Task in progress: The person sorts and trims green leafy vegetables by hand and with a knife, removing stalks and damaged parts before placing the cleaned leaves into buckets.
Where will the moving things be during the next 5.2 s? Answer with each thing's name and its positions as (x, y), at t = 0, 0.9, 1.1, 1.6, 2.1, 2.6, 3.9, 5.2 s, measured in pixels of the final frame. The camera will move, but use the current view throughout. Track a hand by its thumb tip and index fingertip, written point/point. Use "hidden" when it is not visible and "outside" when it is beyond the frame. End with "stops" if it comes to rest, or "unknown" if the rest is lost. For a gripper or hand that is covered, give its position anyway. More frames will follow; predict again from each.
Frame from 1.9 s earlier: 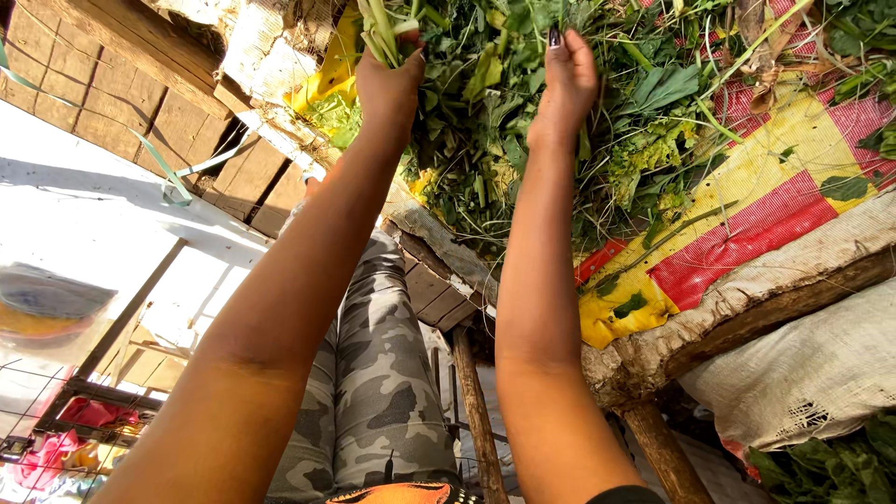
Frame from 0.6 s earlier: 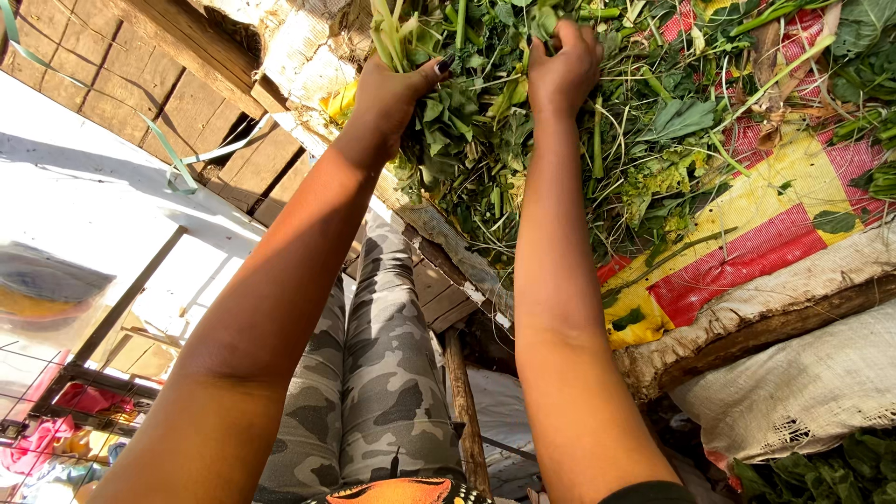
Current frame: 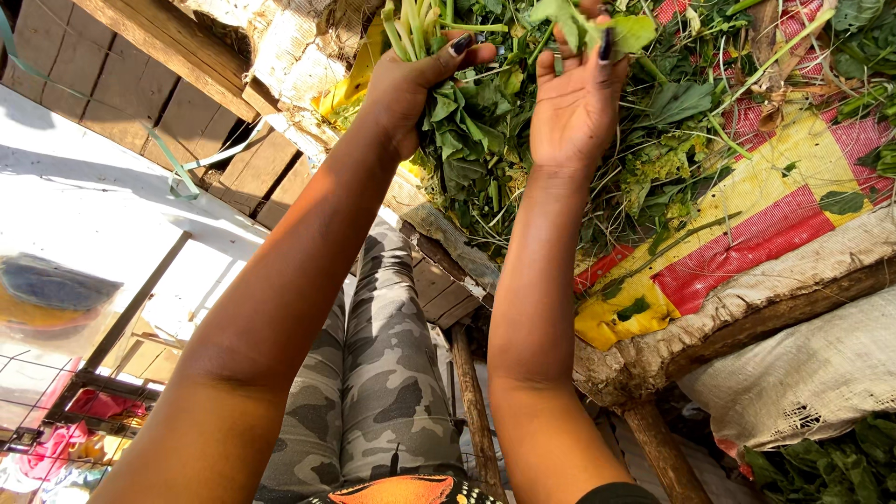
bunch of leafy greens with pale stalks: (437, 73) (371, 59) (360, 61) (364, 64) (357, 63) (376, 86) (438, 146) (487, 144)
loose heap of leaves and stalk trimmings: (623, 126) (623, 126) (623, 126) (564, 100) (565, 111) (598, 110) stops
broad blue-green leaf: (678, 102) (678, 102) (678, 102) (678, 102) (678, 102) (678, 102) (678, 102) (727, 100)
small light green leaf: (595, 25) (412, 63) (402, 79) (405, 93) hidden hidden hidden hidden
left hand: (460, 44)/(469, 34) (383, 36)/(388, 35) (381, 44)/(379, 35) (395, 50)/(387, 50) (375, 40)/(370, 41) (392, 60)/(393, 58) (440, 167)/(464, 142) (513, 121)/(518, 93)
right hand: (600, 59)/(609, 25) (485, 83)/(478, 53) (499, 23)/(494, 4) (485, 131)/(476, 115) (631, 100)/(671, 68) (489, 93)/(500, 96) (471, 157)/(477, 141) (749, 133)/(767, 103)

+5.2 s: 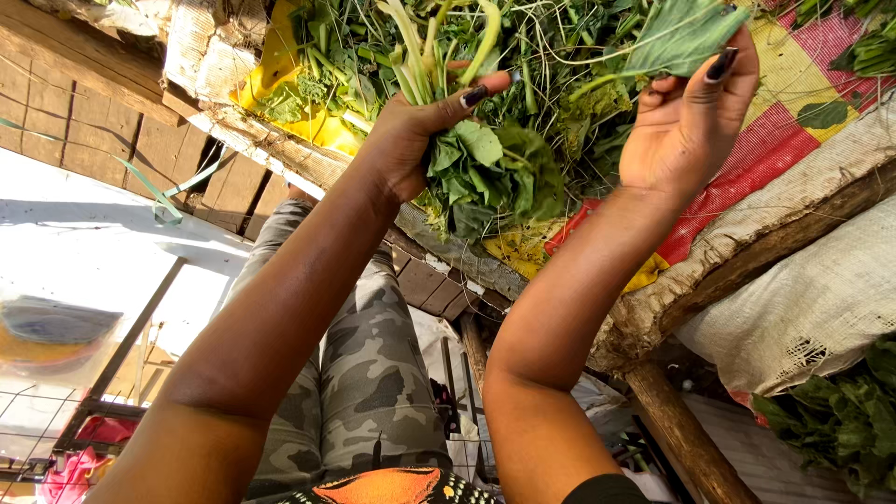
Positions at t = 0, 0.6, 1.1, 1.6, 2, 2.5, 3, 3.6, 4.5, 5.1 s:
bunch of leafy greens with pale stalks: (451, 123) (445, 119) (412, 123) (399, 137) (374, 177) (320, 121) (334, 123) (322, 98) (340, 124) (339, 118)
broad blue-green leaf: (682, 36) (555, 114) hidden hidden hidden hidden hidden hidden hidden hidden
left hand: (471, 95)/(476, 67) (450, 94)/(458, 56) (439, 118)/(435, 62) (403, 170)/(377, 59) (389, 168)/(412, 150) (311, 72)/(336, 70) (338, 64)/(349, 66) (307, 58)/(338, 45) (360, 83)/(375, 78) (351, 85)/(353, 75)
right hand: (717, 70)/(735, 36) (575, 125)/(583, 115) (448, 160)/(482, 105) (385, 190)/(397, 114) (372, 210)/(374, 148) (498, 27)/(507, 39) (492, 42)/(490, 37) (411, 110)/(414, 86) (416, 149)/(418, 132) (572, 111)/(591, 94)

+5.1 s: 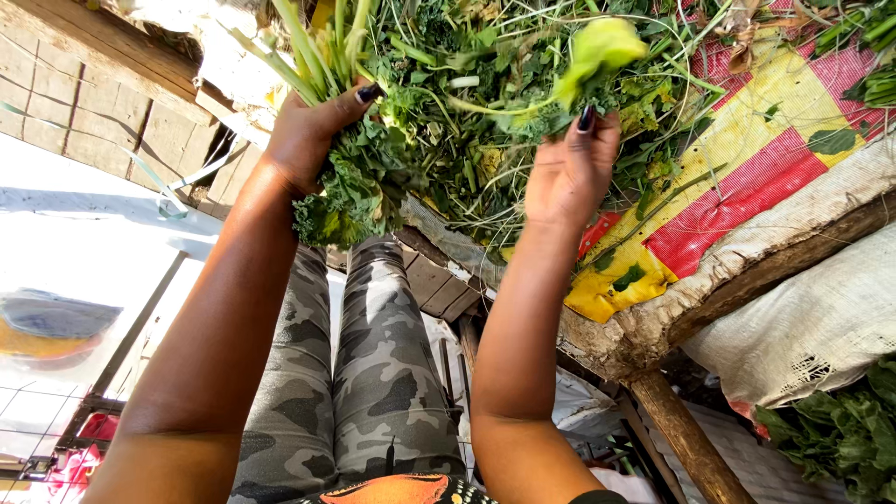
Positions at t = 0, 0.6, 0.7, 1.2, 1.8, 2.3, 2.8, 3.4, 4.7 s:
bunch of leafy greens with pale stalks: (347, 126) (350, 133) (352, 136) (334, 133) (345, 144) (323, 133) (331, 127) (316, 138) (333, 140)
curly kale leaf: hidden (502, 74) (502, 74) (518, 95) (371, 126) hidden hidden hidden hidden
left hand: (361, 94)/(362, 83) (370, 101)/(371, 92) (374, 106)/(374, 95) (343, 93)/(355, 84) (368, 134)/(375, 91) (344, 114)/(330, 92) (352, 107)/(359, 88) (336, 121)/(347, 111) (356, 116)/(354, 109)
right hand: (580, 123)/(599, 106) (543, 153)/(579, 139) (527, 106)/(541, 87) (542, 67)/(546, 50) (392, 160)/(371, 125) (449, 114)/(454, 109) (428, 117)/(416, 126) (417, 97)/(427, 77) (552, 85)/(559, 74)

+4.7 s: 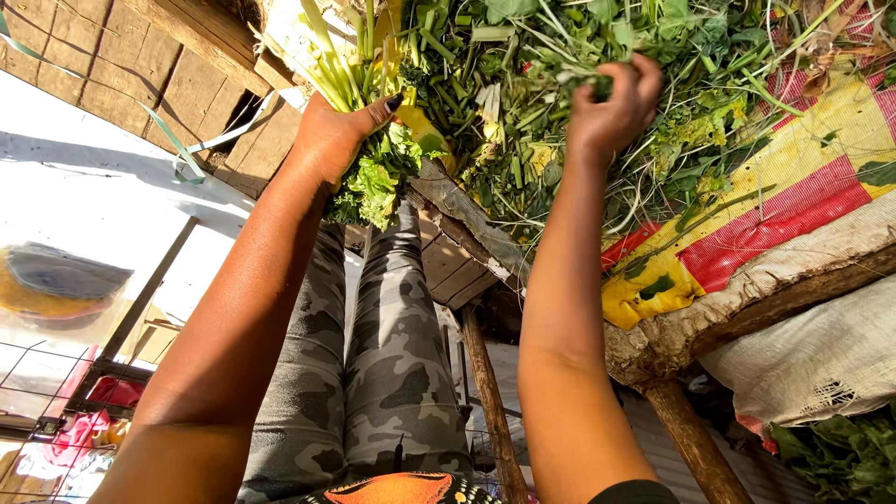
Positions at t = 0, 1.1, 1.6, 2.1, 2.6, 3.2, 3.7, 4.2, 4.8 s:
bunch of leafy greens with pale stalks: (364, 126) (394, 119) (410, 136) (425, 152) (430, 143) (446, 155) (459, 147) (434, 127) (389, 105)
loose heap of leaves and stalk trimmings: (574, 84) (591, 102) (579, 111) (567, 111) (596, 175) (596, 175) (596, 175) (596, 175) (566, 124)
left hand: (391, 103)/(388, 94) (419, 97)/(413, 82) (439, 119)/(429, 107) (457, 136)/(447, 118) (460, 135)/(451, 116) (467, 156)/(470, 138) (485, 143)/(486, 121) (457, 109)/(453, 98) (402, 86)/(393, 78)
right hand: (591, 82)/(601, 72) (625, 108)/(640, 119) (688, 162)/(734, 176) (502, 136)/(519, 104) (599, 165)/(601, 169) (578, 180)/(594, 176) (618, 100)/(633, 93) (479, 142)/(478, 139) (615, 164)/(637, 158)

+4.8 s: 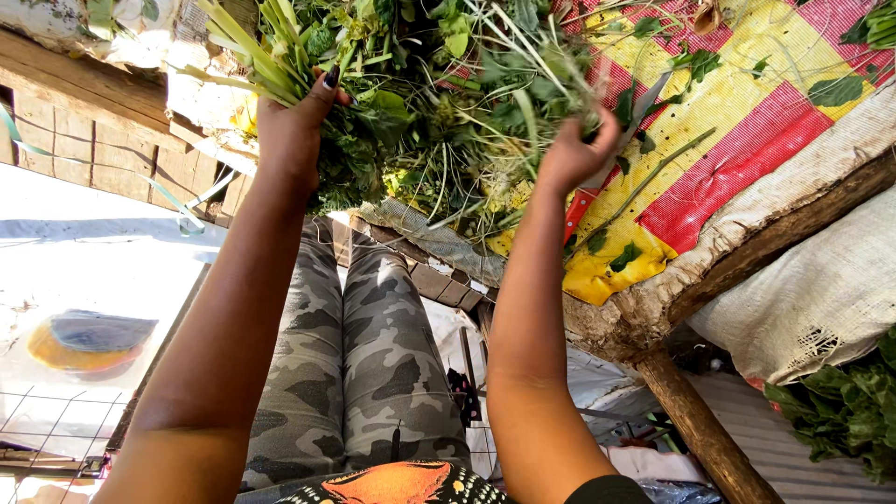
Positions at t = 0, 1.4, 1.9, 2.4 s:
bunch of leafy greens with pale stalks: (322, 101) (338, 122) (339, 119) (360, 123)
left hand: (329, 80)/(321, 75) (350, 101)/(347, 96) (352, 101)/(349, 95) (385, 113)/(383, 96)
right hand: (572, 126)/(592, 115) (538, 57)/(525, 36) outside (648, 166)/(652, 145)

